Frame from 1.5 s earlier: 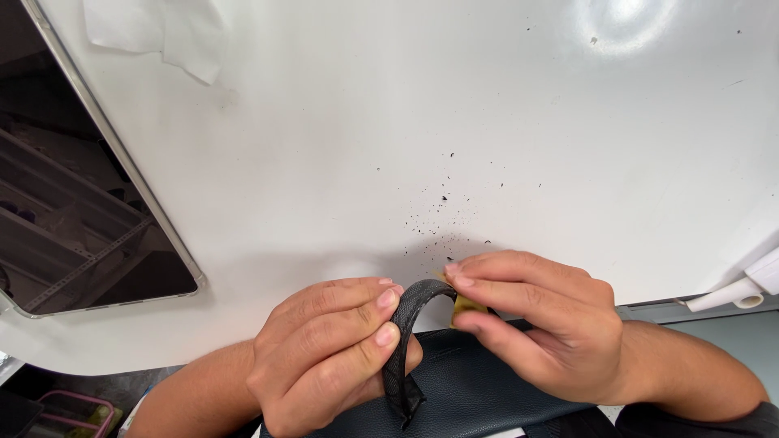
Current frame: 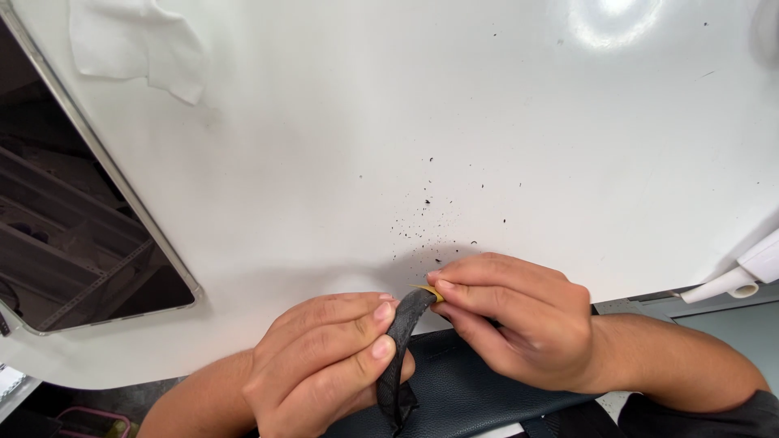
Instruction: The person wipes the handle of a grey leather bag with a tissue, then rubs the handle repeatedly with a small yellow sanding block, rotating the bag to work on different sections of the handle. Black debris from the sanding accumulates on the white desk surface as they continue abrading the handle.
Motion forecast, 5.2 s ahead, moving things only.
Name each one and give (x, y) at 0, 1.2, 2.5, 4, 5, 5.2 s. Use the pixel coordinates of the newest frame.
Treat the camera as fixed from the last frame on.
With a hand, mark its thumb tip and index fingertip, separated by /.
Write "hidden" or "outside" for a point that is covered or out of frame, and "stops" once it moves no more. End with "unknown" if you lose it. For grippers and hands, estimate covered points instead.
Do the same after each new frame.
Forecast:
dark grey leather bag: (453, 389) (457, 391) (480, 393) (477, 381) (471, 379) (464, 374)
yellow and black sandpaper piece: (435, 294) (454, 294) (470, 345) (468, 325) (463, 325) (477, 312)
left hand: (428, 339)/(390, 330) (430, 339)/(390, 341) (440, 407)/(441, 407) (455, 394)/(448, 376) (450, 354)/(453, 353) (435, 359)/(438, 357)
right hand: (435, 302)/(440, 281) (453, 309)/(457, 275) (467, 351)/(478, 332) (473, 342)/(486, 326) (472, 335)/(481, 327) (487, 319)/(497, 313)

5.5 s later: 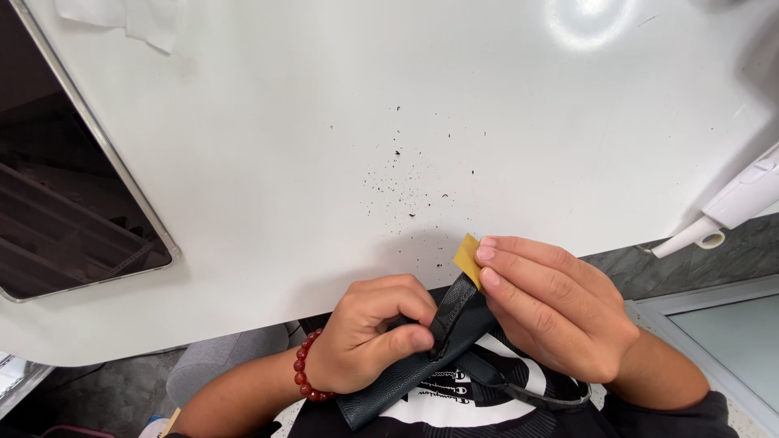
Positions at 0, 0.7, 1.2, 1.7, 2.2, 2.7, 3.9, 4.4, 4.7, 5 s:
dark grey leather bag: (428, 359) (431, 353) (435, 346) (434, 348) (431, 350) (433, 349) (437, 346) (447, 350) (455, 351) (458, 355)
yellow and black sandpaper piece: (469, 259) (452, 259) (455, 250) (440, 260) (434, 269) (441, 262) (447, 248) (466, 270) (480, 280) (470, 292)
left hand: (426, 333)/(428, 332) (413, 321)/(418, 338) (409, 313)/(413, 335) (406, 305)/(414, 327) (403, 308)/(414, 326) (403, 305)/(419, 320) (402, 293)/(408, 319) (417, 324)/(421, 347) (413, 341)/(410, 360) (423, 343)/(414, 360)
right hand: (485, 269)/(488, 260) (479, 275)/(475, 255) (470, 265)/(467, 250) (454, 281)/(454, 263) (452, 291)/(452, 272) (459, 281)/(459, 258) (468, 263)/(466, 245) (475, 276)/(482, 268) (477, 291)/(490, 277) (477, 293)/(490, 285)

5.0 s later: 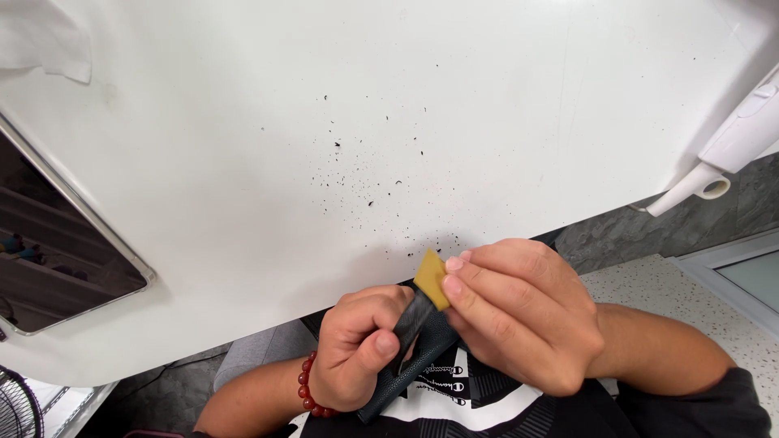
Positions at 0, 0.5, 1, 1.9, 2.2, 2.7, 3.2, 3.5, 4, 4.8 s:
dark grey leather bag: (432, 343) (432, 323) (437, 324) (436, 337) (432, 340) (434, 351) (438, 344) (430, 346) (417, 346) (417, 335)
yellow and black sandpaper piece: (432, 279) (507, 261) (494, 267) (453, 253) (436, 278) (429, 296) (448, 286) (438, 279) (411, 268) (385, 269)
left hand: (390, 336)/(391, 352) (355, 313)/(380, 337) (354, 301)/(375, 331) (396, 343)/(399, 357) (395, 352)/(395, 363) (400, 358)/(392, 364) (399, 354)/(391, 359) (400, 338)/(394, 354) (394, 302)/(410, 326) (387, 293)/(388, 298)
right hand: (443, 278)/(448, 270) (508, 273)/(516, 256) (490, 271)/(505, 258) (457, 265)/(460, 258) (447, 292)/(443, 278) (448, 294)/(446, 293) (460, 293)/(464, 285) (448, 302)/(452, 291) (429, 294)/(419, 280) (417, 298)/(394, 273)

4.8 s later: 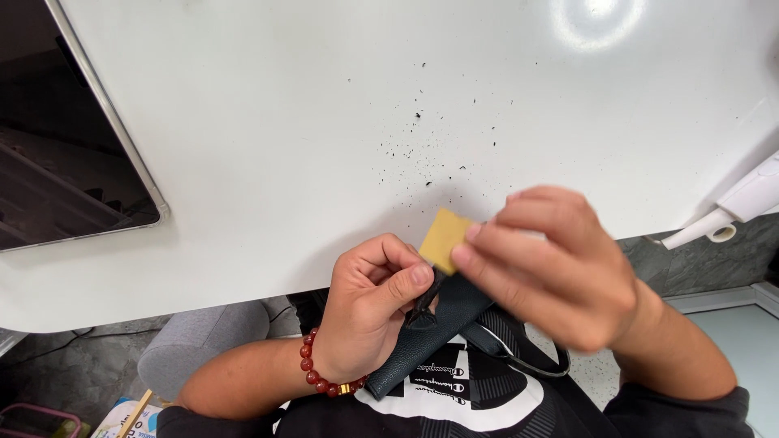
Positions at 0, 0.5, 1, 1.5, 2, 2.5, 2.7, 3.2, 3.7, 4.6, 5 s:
dark grey leather bag: (448, 316) (449, 314) (453, 309) (455, 306) (455, 304) (459, 296) (459, 298) (458, 302) (461, 296) (469, 295) (474, 297)
yellow and black sandpaper piece: (446, 240) (448, 233) (451, 222) (457, 216) (466, 209) (509, 206) (468, 200) (464, 210) (476, 194) (562, 102) (562, 102)
left hand: (422, 271)/(421, 278) (422, 269)/(419, 274) (420, 264)/(417, 274) (419, 270)/(416, 275) (415, 270)/(412, 278) (406, 254)/(405, 265) (410, 256)/(408, 268) (413, 260)/(410, 270) (412, 256)/(408, 267) (412, 246)/(407, 262) (408, 254)/(404, 268)
right hand: (470, 273)/(460, 242) (467, 265)/(455, 238) (473, 249)/(462, 224) (471, 246)/(463, 222) (472, 241)/(465, 215) (509, 222)/(523, 212) (470, 226)/(467, 211) (469, 254)/(461, 229) (476, 220)/(471, 198) (535, 217)/(543, 210) (557, 119)/(599, 34)

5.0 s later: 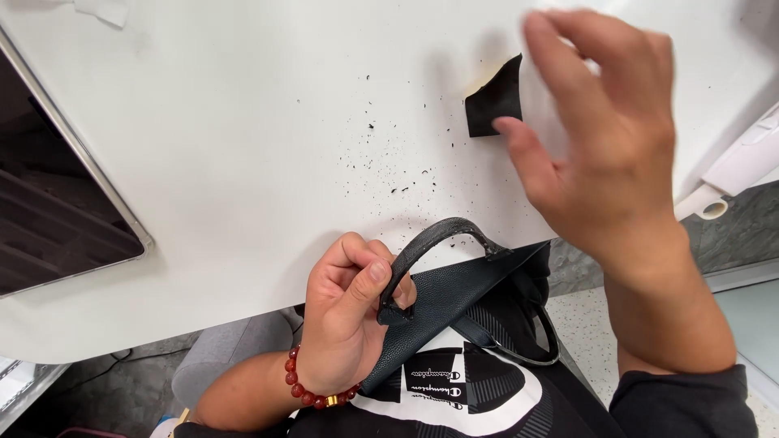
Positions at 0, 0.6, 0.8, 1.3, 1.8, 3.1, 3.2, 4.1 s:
dark grey leather bag: (448, 299) (443, 300) (425, 319) (435, 320) (439, 324) (442, 322) (445, 319) (434, 322)
yellow and black sandpaper piece: (494, 103) (508, 256) (468, 293) (477, 283) (482, 295) (469, 330) (479, 297) (460, 325)
left hand: (379, 262)/(378, 276) (379, 257)/(375, 274) (385, 261)/(381, 276) (395, 282)/(411, 277) (419, 303)/(421, 295) (429, 311)/(419, 309) (433, 310)/(420, 308) (425, 300)/(415, 300)
right hand: (511, 117)/(530, 31) (552, 253)/(559, 249) (485, 281)/(483, 297) (487, 272)/(475, 283) (491, 285)/(472, 283) (458, 313)/(461, 304) (483, 295)/(480, 287) (467, 304)/(461, 295)

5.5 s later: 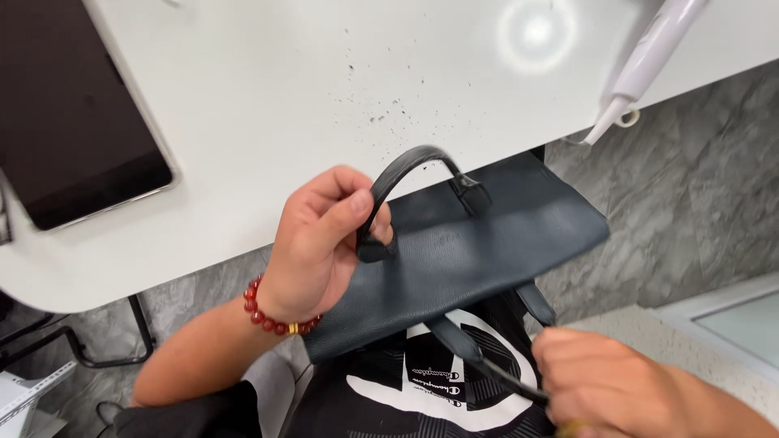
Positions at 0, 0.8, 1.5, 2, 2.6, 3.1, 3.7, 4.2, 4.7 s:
dark grey leather bag: (456, 262) (455, 309) (446, 299) (428, 287) (416, 291) (390, 291) (397, 288) (401, 274) (401, 276)
yellow and black sandpaper piece: (567, 428) (570, 308) (573, 199) (458, 197) (367, 200) (359, 234) (366, 213) (399, 189) (383, 206)
left hand: (360, 192)/(369, 197) (398, 364)/(402, 335) (352, 238)/(376, 251) (358, 209)/(379, 223) (372, 226)/(385, 234) (368, 227)/(370, 239) (363, 215)/(371, 229) (360, 225)/(368, 222) (370, 241)/(355, 216)
right hand: (573, 435)/(573, 423) (777, 411)/(723, 390) (599, 194)/(561, 191) (460, 199)/(456, 169) (386, 206)/(361, 182) (372, 233)/(356, 217) (375, 227)/(363, 209) (394, 185)/(383, 159) (394, 199)/(381, 184)

